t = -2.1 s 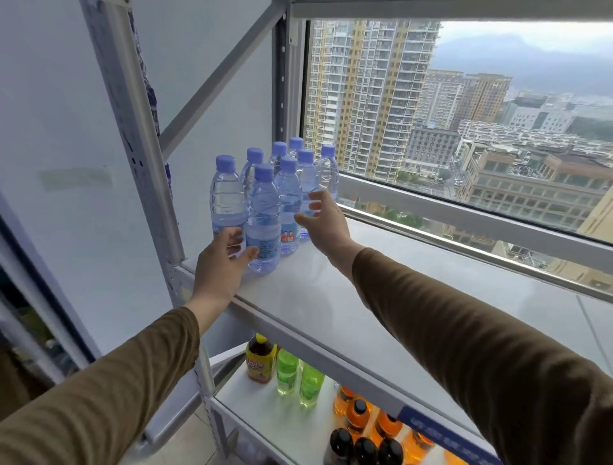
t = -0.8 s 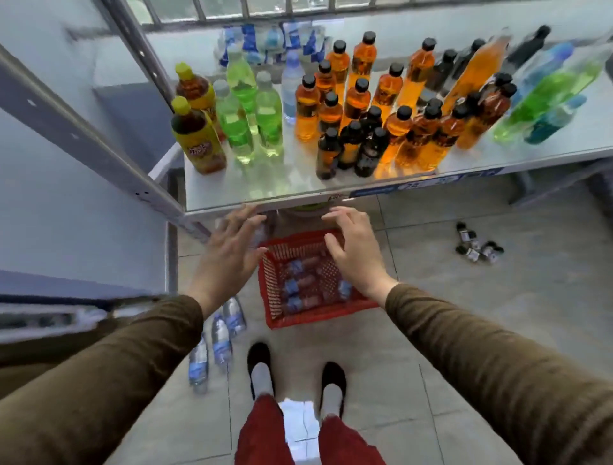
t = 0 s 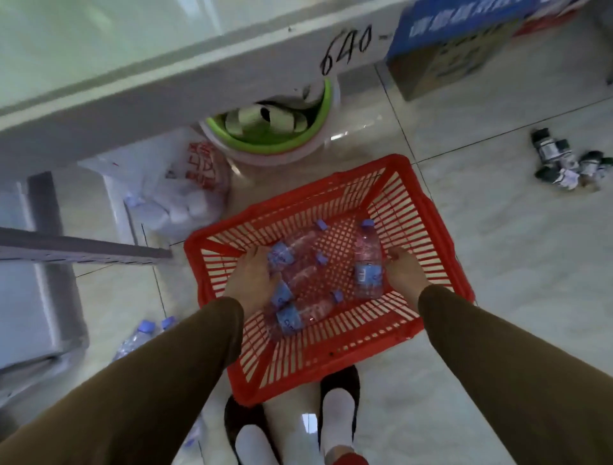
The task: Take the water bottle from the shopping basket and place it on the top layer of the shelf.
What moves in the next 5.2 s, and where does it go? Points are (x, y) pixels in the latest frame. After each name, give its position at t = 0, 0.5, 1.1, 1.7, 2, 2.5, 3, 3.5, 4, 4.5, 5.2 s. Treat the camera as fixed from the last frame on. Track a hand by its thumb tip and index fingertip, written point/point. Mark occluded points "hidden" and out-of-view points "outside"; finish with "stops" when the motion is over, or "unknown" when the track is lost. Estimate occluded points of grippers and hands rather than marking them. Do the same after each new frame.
clear water bottle with blue cap: (368, 261) (362, 260) (344, 262) (419, 208) hidden hidden hidden hidden hidden hidden hidden
left hand: (275, 274)/(269, 257) (284, 264)/(275, 241) (291, 270)/(281, 251) (290, 297)/(279, 263) unknown
right hand: (378, 262)/(380, 263) (368, 251)/(368, 254) (331, 259)/(340, 249) (395, 207)/(419, 182) unknown

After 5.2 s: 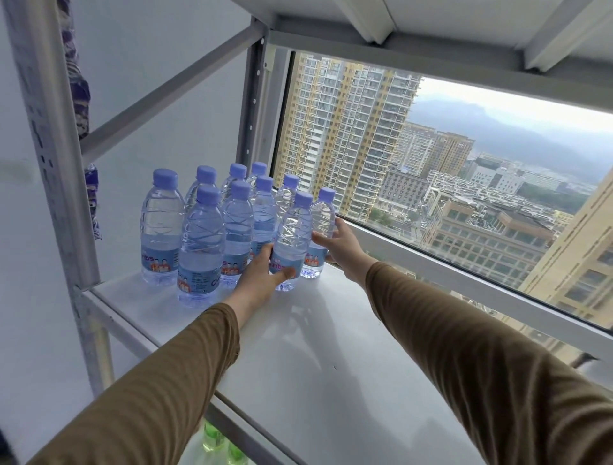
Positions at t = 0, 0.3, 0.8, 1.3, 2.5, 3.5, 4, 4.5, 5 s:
clear water bottle with blue cap: (318, 234) (318, 233) (326, 224) stops
left hand: (296, 267)/(281, 245) (296, 273)/(276, 248) (275, 307)/(264, 264) (179, 406)/(199, 349) outside outside outside outside outside
right hand: (310, 236)/(320, 222) (312, 243)/(327, 224) (318, 294)/(339, 267) (236, 424)/(273, 378) outside outside outside outside outside

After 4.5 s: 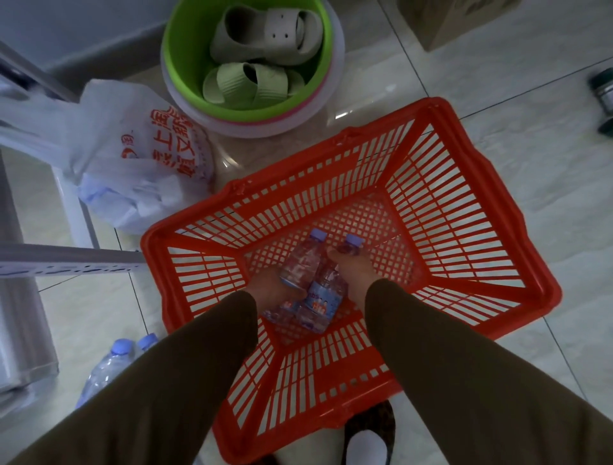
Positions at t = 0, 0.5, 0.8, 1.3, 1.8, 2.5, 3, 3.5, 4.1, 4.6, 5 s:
clear water bottle with blue cap: (297, 273) (283, 287) hidden hidden hidden hidden hidden hidden hidden hidden hidden
clear water bottle with blue cap: (329, 286) (382, 239) hidden hidden hidden hidden hidden hidden hidden hidden hidden
left hand: (308, 296)/(300, 279) (304, 323)/(282, 282) unknown
right hand: (324, 244)/(344, 247) (387, 200)/(400, 180) unknown

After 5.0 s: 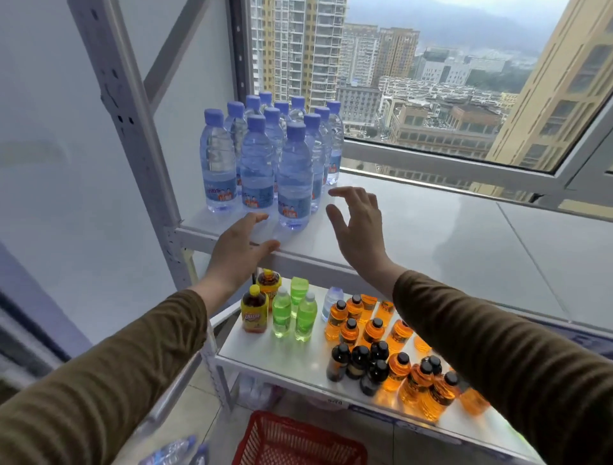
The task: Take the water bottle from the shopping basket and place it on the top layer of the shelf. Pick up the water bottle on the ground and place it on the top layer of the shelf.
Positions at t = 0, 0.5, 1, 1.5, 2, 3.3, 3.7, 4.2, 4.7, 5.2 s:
clear water bottle with blue cap: hidden outside outside outside outside outside outside (35, 419) (204, 375) (331, 236)
clear water bottle with blue cap: hidden outside outside outside outside outside (145, 431) (123, 369) (316, 326) (401, 194)
left hand: (277, 241)/(267, 216) (222, 345)/(212, 305) (84, 455)/(91, 410) outside outside outside outside (70, 434)/(93, 393) (234, 381)/(244, 331) (336, 249)/(335, 219)
right hand: (332, 206)/(331, 195) (269, 325)/(268, 312) (152, 456)/(149, 438) outside/(146, 457) outside outside/(188, 461) (148, 409)/(175, 401) (129, 341)/(179, 325) (306, 291)/(348, 273) (390, 166)/(410, 152)

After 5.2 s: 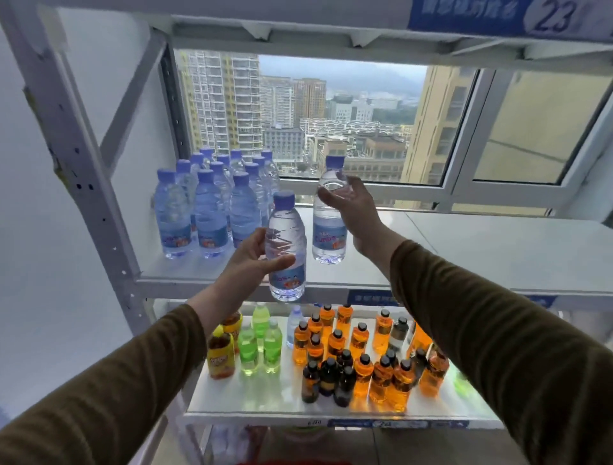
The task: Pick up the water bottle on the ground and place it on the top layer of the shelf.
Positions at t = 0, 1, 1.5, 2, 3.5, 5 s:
clear water bottle with blue cap: (286, 248) (301, 192) (300, 191) (299, 188) (277, 185) (277, 185)
clear water bottle with blue cap: (330, 211) (301, 184) (300, 183) (298, 183) (295, 175) (295, 175)
left hand: (292, 260)/(287, 238) (302, 200)/(293, 190) (300, 194)/(281, 184) (296, 195)/(286, 187) (242, 316)/(240, 286) outside
right hand: (319, 193)/(331, 181) (286, 179)/(294, 168) (293, 174)/(294, 170) (289, 173)/(293, 167) (268, 297)/(270, 273) outside

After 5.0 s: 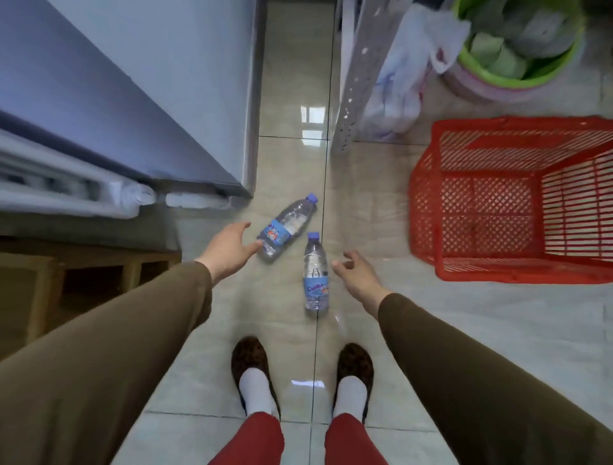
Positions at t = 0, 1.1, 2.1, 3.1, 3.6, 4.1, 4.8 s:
clear water bottle with blue cap: (315, 274) (322, 261) hidden hidden hidden hidden hidden
left hand: (261, 241)/(247, 222) (289, 251)/(279, 242) unknown
right hand: (330, 262)/(342, 253) (318, 245)/(323, 237) unknown

